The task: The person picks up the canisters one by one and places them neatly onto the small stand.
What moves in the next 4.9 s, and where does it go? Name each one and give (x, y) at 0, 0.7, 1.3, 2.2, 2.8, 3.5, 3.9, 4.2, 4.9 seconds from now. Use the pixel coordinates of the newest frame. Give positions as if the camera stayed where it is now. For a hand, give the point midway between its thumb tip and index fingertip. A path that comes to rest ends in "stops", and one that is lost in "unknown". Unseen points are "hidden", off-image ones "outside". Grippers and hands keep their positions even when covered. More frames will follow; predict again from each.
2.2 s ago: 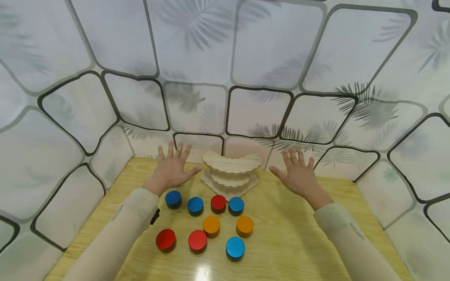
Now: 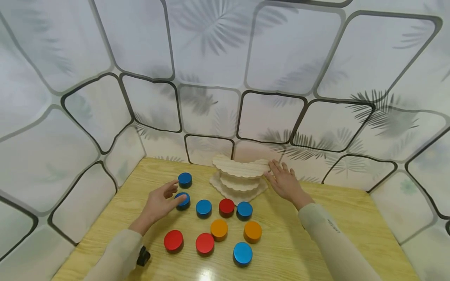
blue round canister: (183, 201) (183, 201) (182, 201) (184, 196) (194, 181) (220, 168) (233, 163) (241, 163) (254, 159)
left hand: (182, 187) (182, 196) (182, 199) (183, 194) (193, 180) (219, 167) (233, 163) (241, 162) (255, 159)

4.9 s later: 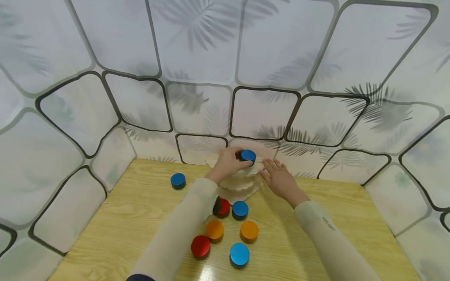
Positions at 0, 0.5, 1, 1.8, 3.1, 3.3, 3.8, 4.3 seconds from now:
blue round canister: (247, 158) (255, 157) stops
left hand: (249, 157) (257, 158) (257, 156) (257, 157) (205, 157) (194, 161) (178, 170) (172, 176)

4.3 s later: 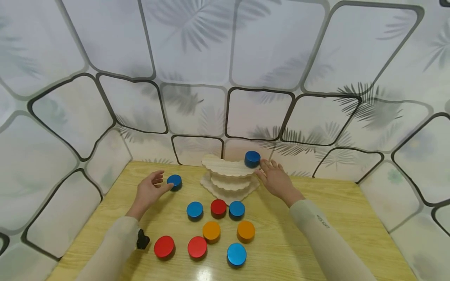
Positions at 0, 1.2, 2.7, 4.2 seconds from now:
blue round canister: (174, 183) (175, 182) (177, 176) (207, 160)
left hand: (168, 177) (172, 180) (177, 175) (207, 159)

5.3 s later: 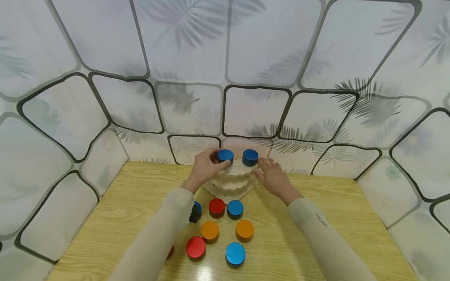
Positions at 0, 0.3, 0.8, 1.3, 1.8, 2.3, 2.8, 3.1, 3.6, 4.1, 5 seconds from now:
blue round canister: (226, 158) (229, 158) (233, 158) stops
left hand: (225, 157) (229, 157) (235, 157) (236, 158) (237, 159) (237, 160) (233, 160) (224, 165) (203, 176) (194, 190) (191, 207)

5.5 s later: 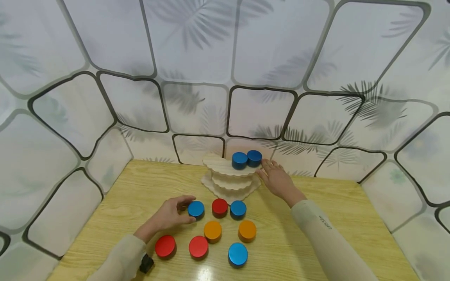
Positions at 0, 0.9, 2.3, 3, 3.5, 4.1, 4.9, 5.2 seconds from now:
blue round canister: (196, 210) (196, 210) (203, 174) (212, 168) (216, 164) (219, 161) (223, 160) (223, 161)
left hand: (196, 208) (196, 209) (204, 174) (212, 167) (217, 164) (221, 160) (225, 160) (225, 161)

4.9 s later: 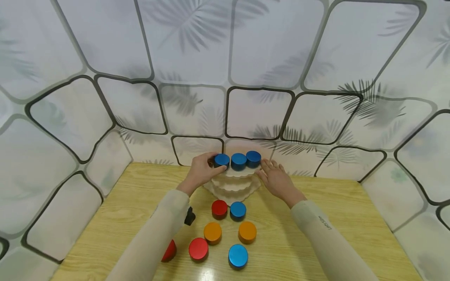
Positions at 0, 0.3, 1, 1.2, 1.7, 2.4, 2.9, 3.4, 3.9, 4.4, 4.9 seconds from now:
left hand: (224, 161) (224, 162) (223, 161) (223, 161) (215, 161) (193, 188) (177, 211) (168, 229) (167, 238) (170, 242) (171, 243)

